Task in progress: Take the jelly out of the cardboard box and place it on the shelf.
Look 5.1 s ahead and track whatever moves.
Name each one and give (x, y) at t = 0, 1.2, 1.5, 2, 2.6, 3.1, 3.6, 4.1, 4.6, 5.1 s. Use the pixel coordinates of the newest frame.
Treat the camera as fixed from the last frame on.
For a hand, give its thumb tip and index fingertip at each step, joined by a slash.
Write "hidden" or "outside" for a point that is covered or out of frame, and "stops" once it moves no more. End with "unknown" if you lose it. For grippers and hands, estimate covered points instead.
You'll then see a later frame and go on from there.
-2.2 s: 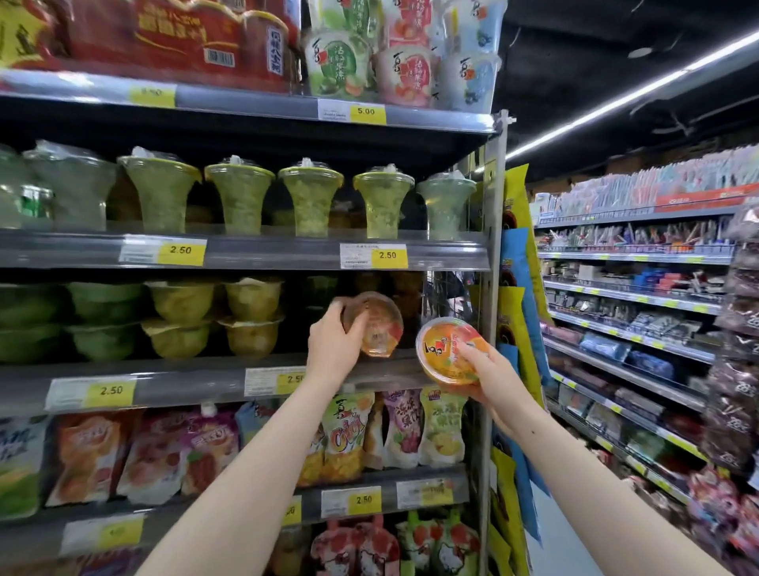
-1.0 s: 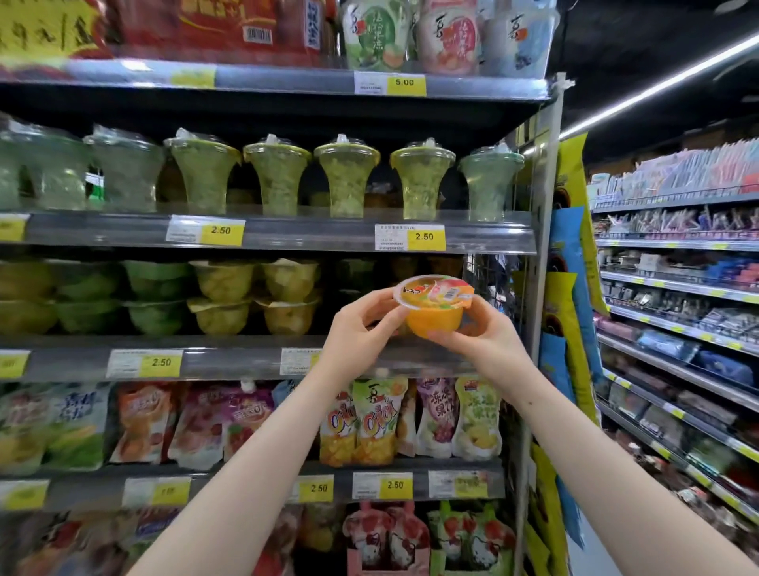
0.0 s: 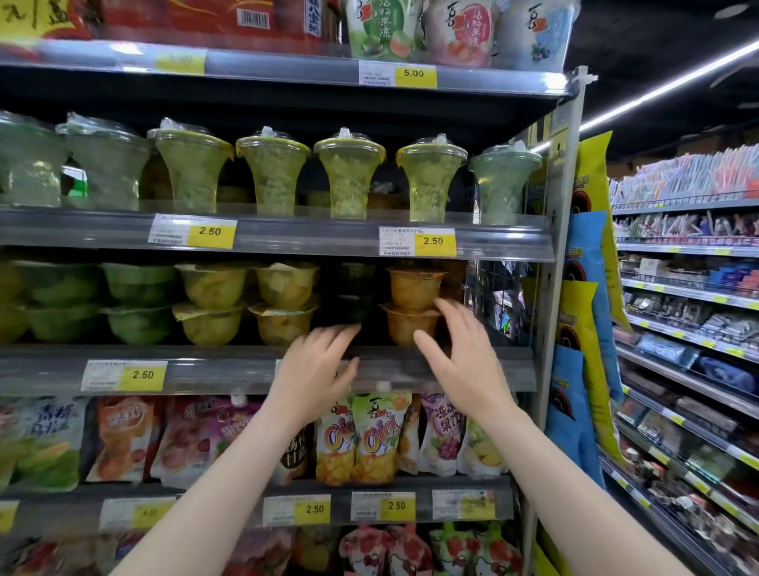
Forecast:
orange jelly cup: (410, 324) (401, 311) (395, 315) stops
left hand: (357, 356)/(357, 325) (349, 367)/(352, 339) (349, 370)/(354, 337) outside/(343, 565) outside outside outside outside outside outside
right hand: (418, 324)/(436, 292) (405, 316)/(402, 298) (404, 319)/(403, 294) outside/(410, 573) outside outside outside outside outside outside

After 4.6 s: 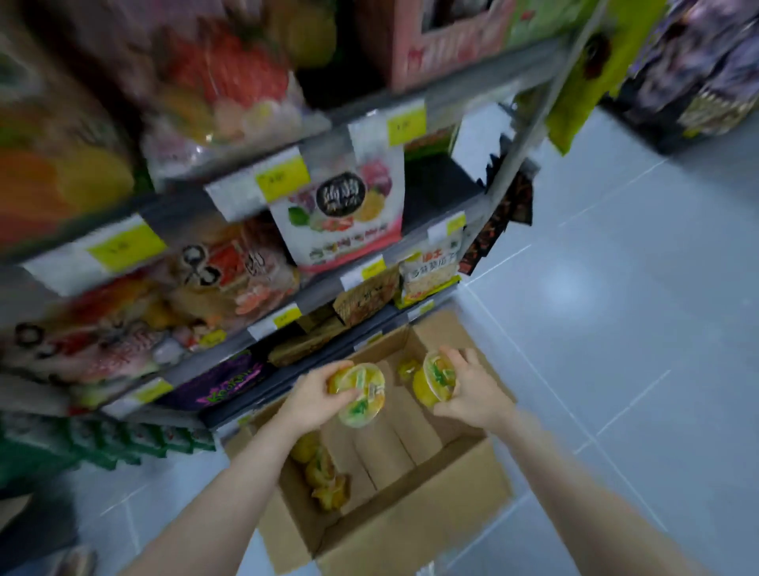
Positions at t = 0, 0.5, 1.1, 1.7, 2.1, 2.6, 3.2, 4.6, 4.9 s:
yellow jelly cup with green label: (358, 393) (460, 235) hidden hidden hidden hidden hidden hidden hidden
yellow jelly cup with green label: (434, 379) (649, 213) hidden hidden hidden hidden hidden hidden hidden
left hand: (361, 387)/(356, 362) (458, 208)/(443, 197) unknown
right hand: (429, 410)/(436, 347) (592, 267)/(591, 173) unknown

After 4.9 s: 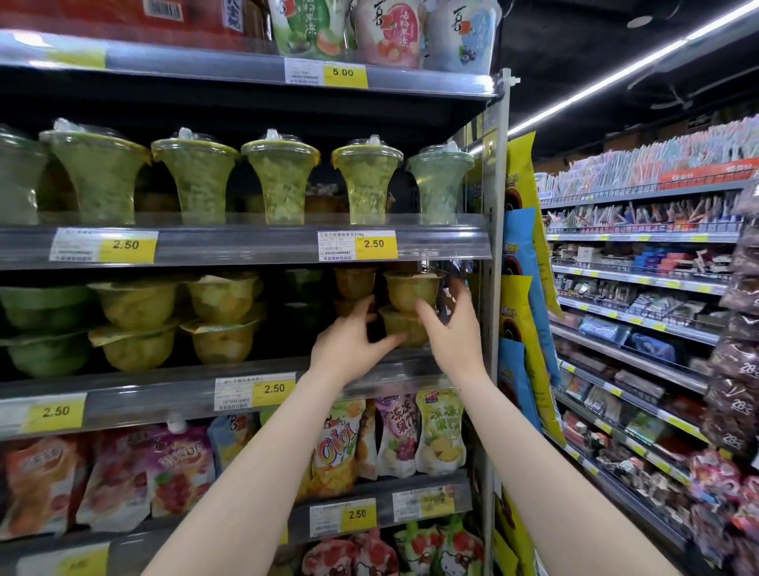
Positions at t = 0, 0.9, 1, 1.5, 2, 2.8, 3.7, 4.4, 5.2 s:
yellow jelly cup with green label: (406, 327) (399, 310) (398, 310) (391, 315) stops
yellow jelly cup with green label: (412, 291) (407, 281) (407, 282) (395, 282) stops
yellow jelly cup with green label: hidden hidden hidden hidden outside outside outside outside (305, 431)
yellow jelly cup with green label: hidden hidden hidden hidden outside outside outside outside (423, 435)
left hand: (403, 330)/(374, 291) (317, 362)/(306, 358) (318, 363)/(306, 361) (316, 416)/(321, 393) outside outside outside outside (310, 413)/(302, 377)
right hand: (416, 300)/(442, 274) (395, 320)/(397, 299) (394, 321)/(398, 298) (389, 395)/(389, 361) outside outside outside outside (420, 426)/(434, 404)

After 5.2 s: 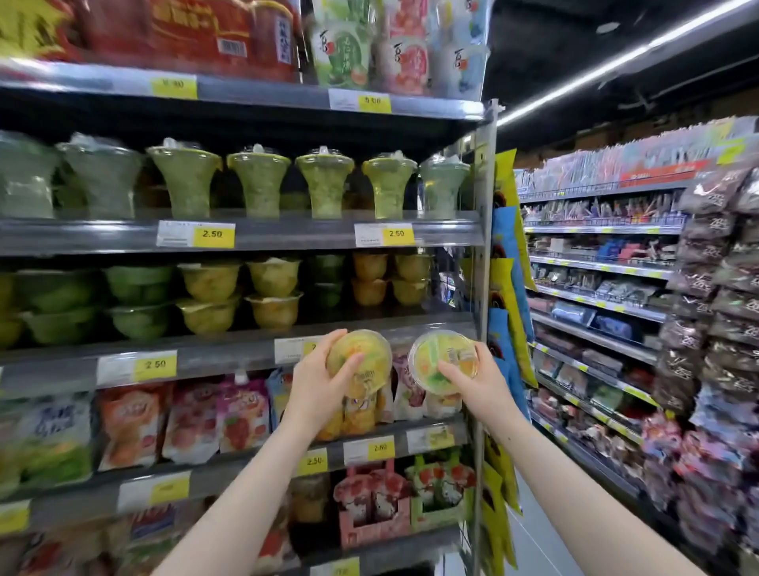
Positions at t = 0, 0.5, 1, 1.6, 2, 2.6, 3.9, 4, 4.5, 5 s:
yellow jelly cup with green label: (359, 362) (281, 333) (276, 330) (271, 330) (332, 326) (387, 285) (335, 271) stops
yellow jelly cup with green label: (442, 361) (362, 284) (346, 300) (332, 301) stops
left hand: (360, 352)/(349, 329) (282, 324)/(271, 303) (275, 320)/(264, 300) (269, 318)/(259, 304) (327, 310)/(312, 315) (335, 307)/(334, 279) (299, 357)/(300, 337) (304, 389)/(304, 366) outside outside
right hand: (437, 360)/(446, 346) (356, 281)/(370, 271) (339, 287)/(359, 276) (322, 307)/(348, 286) (339, 355)/(343, 304) (383, 292)/(408, 264) (363, 331)/(367, 308) (361, 371)/(362, 348) outside outside

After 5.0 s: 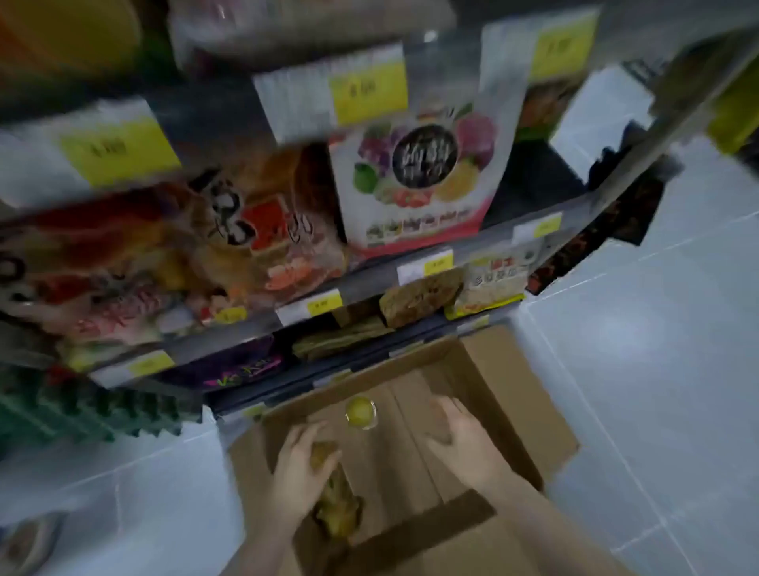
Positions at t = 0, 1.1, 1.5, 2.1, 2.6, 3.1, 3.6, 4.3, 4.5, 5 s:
orange jelly cup: (323, 457) (340, 418) (459, 261) hidden hidden hidden hidden hidden hidden hidden
yellow jelly cup with green label: (361, 412) (400, 399) (668, 270) hidden hidden hidden hidden hidden hidden hidden
left hand: (339, 447)/(330, 419) (352, 419)/(345, 397) (475, 284)/(469, 225) unknown
right hand: (418, 430)/(428, 393) (391, 419)/(406, 381) (583, 311)/(639, 155) unknown

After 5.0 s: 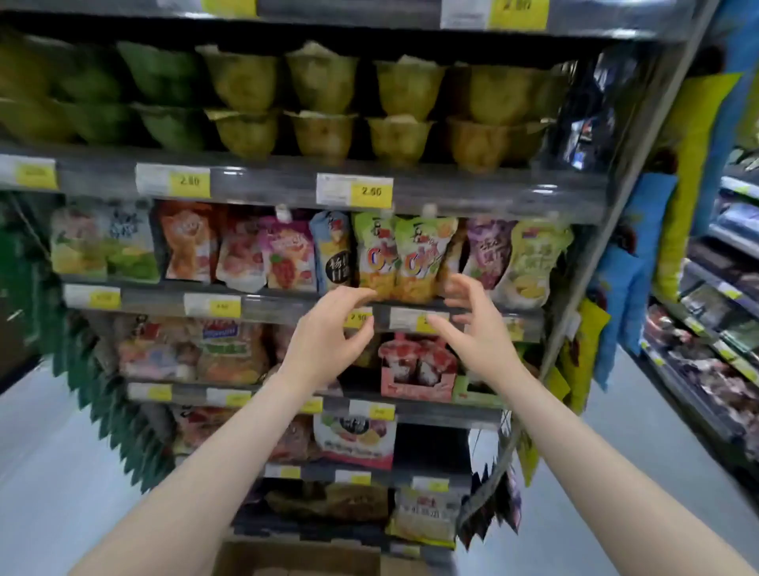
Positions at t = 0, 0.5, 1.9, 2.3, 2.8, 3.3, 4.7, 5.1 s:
orange jelly cup: hidden outside outside outside outside (265, 537) (422, 181) (428, 166)
orange jelly cup: outside outside outside outside outside outside (552, 167) (567, 139)
left hand: (370, 315)/(374, 291) (244, 425)/(254, 404) outside outside outside (247, 561)/(280, 543) (428, 218)/(443, 165) (443, 198)/(443, 151)
right hand: (426, 310)/(445, 270) (289, 447)/(309, 418) outside outside outside outside (530, 183)/(571, 144) (542, 146)/(578, 117)

